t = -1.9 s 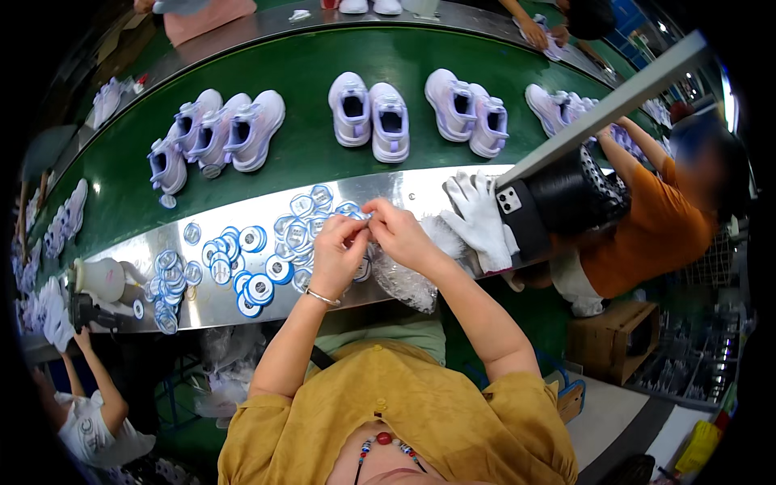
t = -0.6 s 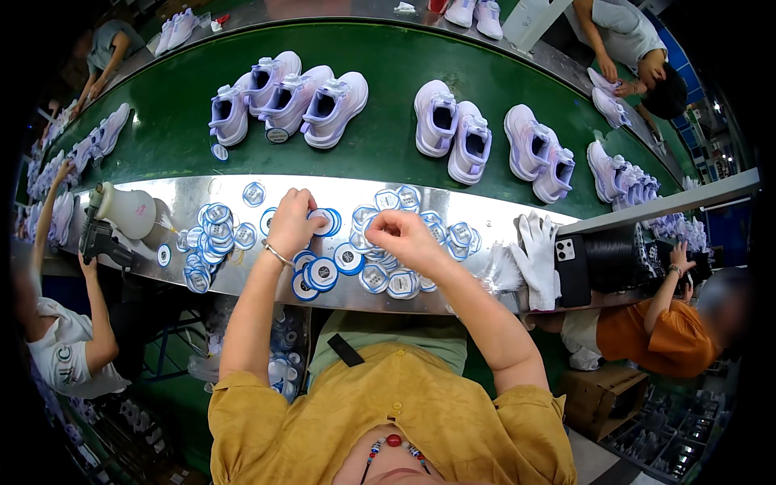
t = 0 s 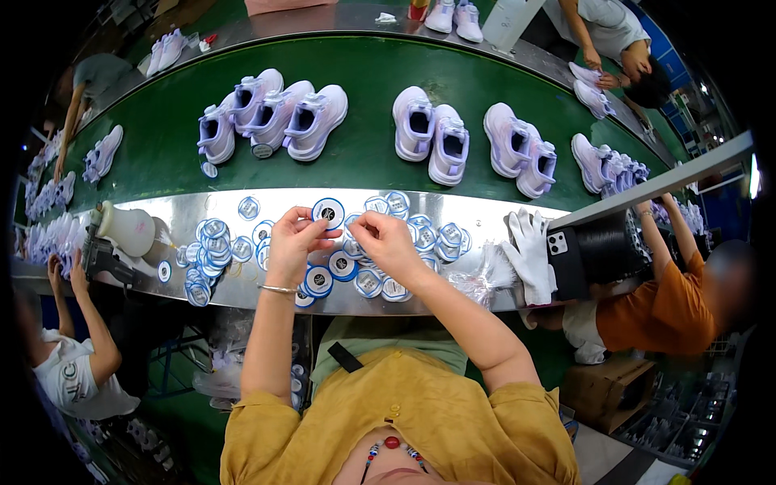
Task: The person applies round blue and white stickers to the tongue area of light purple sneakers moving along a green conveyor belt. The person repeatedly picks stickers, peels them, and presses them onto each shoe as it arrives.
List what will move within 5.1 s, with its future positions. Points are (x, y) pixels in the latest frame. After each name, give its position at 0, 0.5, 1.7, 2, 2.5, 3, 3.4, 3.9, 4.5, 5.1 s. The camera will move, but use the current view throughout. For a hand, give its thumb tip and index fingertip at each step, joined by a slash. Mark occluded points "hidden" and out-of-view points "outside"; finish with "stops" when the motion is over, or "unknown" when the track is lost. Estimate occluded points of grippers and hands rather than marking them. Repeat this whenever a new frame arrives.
round blue and white tag with dark center: (327, 215) (379, 211) (435, 171) (429, 169) (411, 163) (414, 159) (408, 157) (404, 159) (402, 161) hidden
light purple sneaker: (413, 124) (413, 124) (406, 129) (405, 130) (406, 127) (405, 121) (403, 120) (401, 118) (401, 115) (399, 113)
left hand: (324, 220)/(319, 217) (370, 219)/(367, 216) (405, 154)/(401, 150) (396, 162)/(394, 164) (376, 151)/(378, 150) (406, 151)/(404, 153) (388, 146)/(389, 140) (388, 152)/(388, 133) stops
right hand: (354, 229)/(358, 231) (394, 212)/(393, 215) (439, 165)/(438, 166) (431, 178)/(432, 175) (425, 161)/(421, 154) (419, 149)/(415, 148) (407, 143)/(405, 140) (399, 141)/(400, 134) (394, 149)/(393, 142) (391, 148)/(391, 140)

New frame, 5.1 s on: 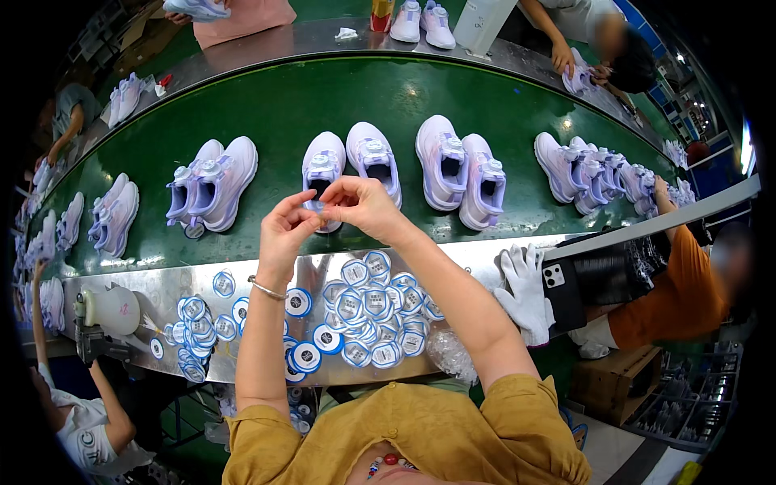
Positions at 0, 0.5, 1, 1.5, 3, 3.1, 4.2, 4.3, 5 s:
round blue and white tag with dark center: hidden hidden hidden (323, 230) (307, 251) stops
light purple sneaker: (323, 172) (320, 173) (324, 171) (349, 208) stops
right hand: (324, 214)/(324, 202) (325, 212)/(325, 200) (319, 216)/(317, 204) (395, 201)/(392, 190) (505, 236)/(506, 240) (513, 230)/(513, 235) (491, 279)/(477, 280) (482, 277)/(472, 276) (463, 288)/(466, 286)

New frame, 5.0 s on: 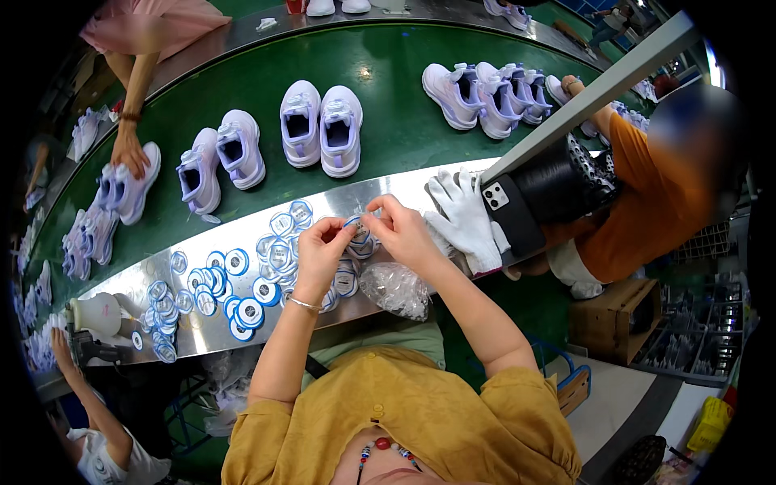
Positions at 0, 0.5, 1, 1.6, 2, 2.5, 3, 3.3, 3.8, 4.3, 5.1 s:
round blue and white tag with dark center: (236, 262) (236, 262) (236, 262) (241, 259) (228, 256) (217, 240) (233, 230) (244, 217) hidden hidden (255, 169)
round pale blue printed tag: (353, 222) (340, 236) (303, 282) hidden hidden hidden hidden hidden hidden hidden hidden
light purple sneaker: (301, 124) (301, 124) (301, 124) (301, 124) (301, 124) (301, 124) (301, 124) (301, 124) (254, 130) (249, 130) (238, 130)
left hand: (354, 227)/(352, 226) (337, 246)/(337, 246) (302, 273)/(301, 276) (244, 261)/(234, 247) (229, 257)/(225, 253) (222, 246)/(215, 245) (227, 228)/(226, 223) (236, 212)/(235, 209) (263, 165)/(264, 165) (255, 169)/(257, 167) (250, 161)/(253, 161)
right hand: (367, 221)/(373, 219) (350, 242)/(352, 239) (309, 281)/(311, 274) (273, 257)/(281, 259) (260, 260)/(266, 261) (237, 241)/(245, 243) (238, 227)/(239, 222) (248, 216)/(251, 212) (290, 167)/(294, 169) (274, 174)/(273, 171) (257, 153)/(259, 151)

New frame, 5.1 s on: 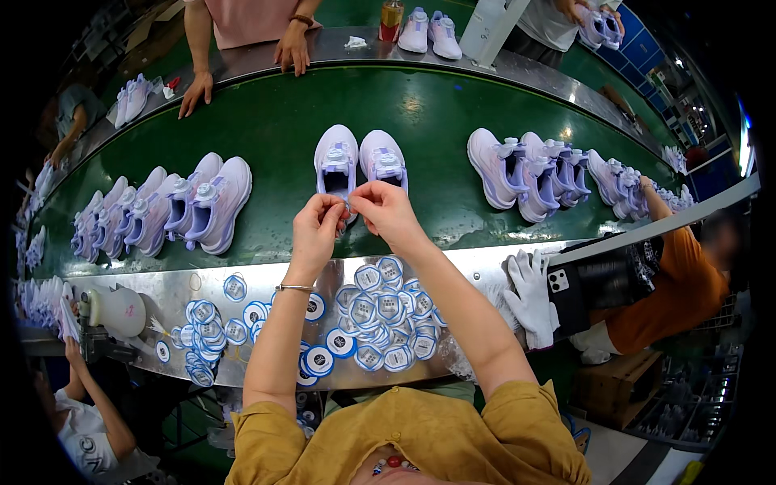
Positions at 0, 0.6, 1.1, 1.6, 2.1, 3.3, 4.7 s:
round blue and white tag with dark center: (348, 216) (335, 223) (314, 228) (294, 234) stops
light purple sneaker: (336, 169) (330, 169) (327, 164) (304, 181) stops
left hand: (340, 204)/(343, 205) (322, 214)/(324, 188) (309, 216)/(304, 188) (280, 227)/(278, 222) (490, 336)/(500, 310) (442, 299)/(438, 293) (432, 298)/(424, 301)
right hand: (353, 200)/(352, 197) (329, 200)/(332, 202) (312, 215)/(315, 214) (490, 255)/(492, 253) (508, 278)/(509, 280) (458, 302)/(457, 294) (450, 293)/(455, 291)

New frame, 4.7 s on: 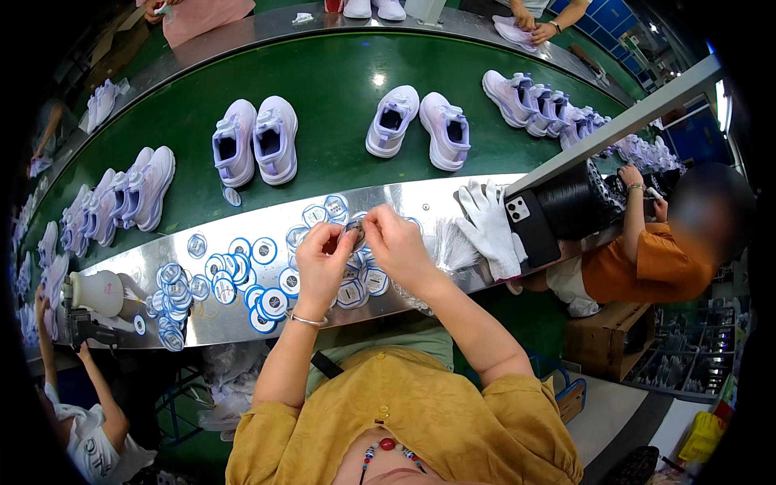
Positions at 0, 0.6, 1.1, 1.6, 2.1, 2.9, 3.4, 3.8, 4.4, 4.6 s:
round blue and white tag with dark center: (240, 249) (240, 249) (240, 249) (246, 250) (251, 252) (316, 221) (366, 198) (390, 143) (370, 141) (373, 137)
round pale blue printed tag: (355, 230) (362, 253) (335, 277) hidden hidden hidden hidden hidden hidden hidden
light purple sneaker: (392, 121) (392, 121) (392, 121) (392, 121) (392, 121) (392, 121) (392, 121) (371, 123) (372, 116) (374, 113)
left hand: (352, 233)/(344, 238) (357, 248)/(357, 245) (329, 262)/(329, 267) (276, 254)/(265, 238) (262, 250)/(257, 249) (307, 226)/(306, 215) (356, 195)/(354, 192) (340, 147)/(340, 144) (337, 136)/(339, 136) (361, 139)/(361, 140)
right hand: (367, 225)/(372, 222) (389, 224)/(385, 226) (339, 268)/(342, 263) (294, 259)/(297, 260) (293, 259)/(297, 258) (332, 221)/(337, 222) (367, 195)/(365, 194) (376, 168)/(378, 164) (370, 145)/(366, 137) (367, 129)/(364, 129)

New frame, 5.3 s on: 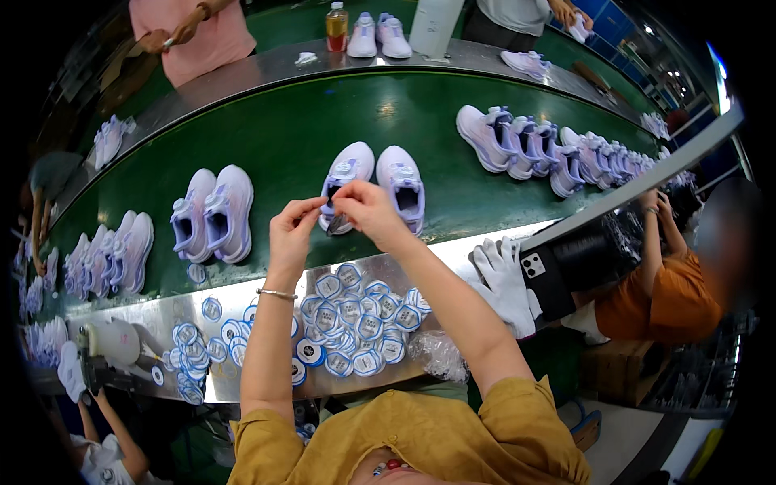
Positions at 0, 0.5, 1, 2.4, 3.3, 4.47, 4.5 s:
round blue and white tag with dark center: (338, 224) (321, 224) (308, 230) (298, 239) stops
light purple sneaker: (347, 181) (340, 181) (333, 182) (315, 190) stops
left hand: (319, 211)/(322, 199) (317, 214)/(315, 192) (314, 215)/(310, 194) (456, 339)/(458, 321) (415, 312)/(403, 304) (395, 314)/(389, 305) (397, 315)/(391, 305)
right hand: (336, 200)/(335, 201) (323, 207)/(324, 208) (318, 216)/(321, 213) (489, 316)/(488, 311) (447, 306)/(442, 302) (402, 305)/(404, 302) (401, 304)/(401, 300)

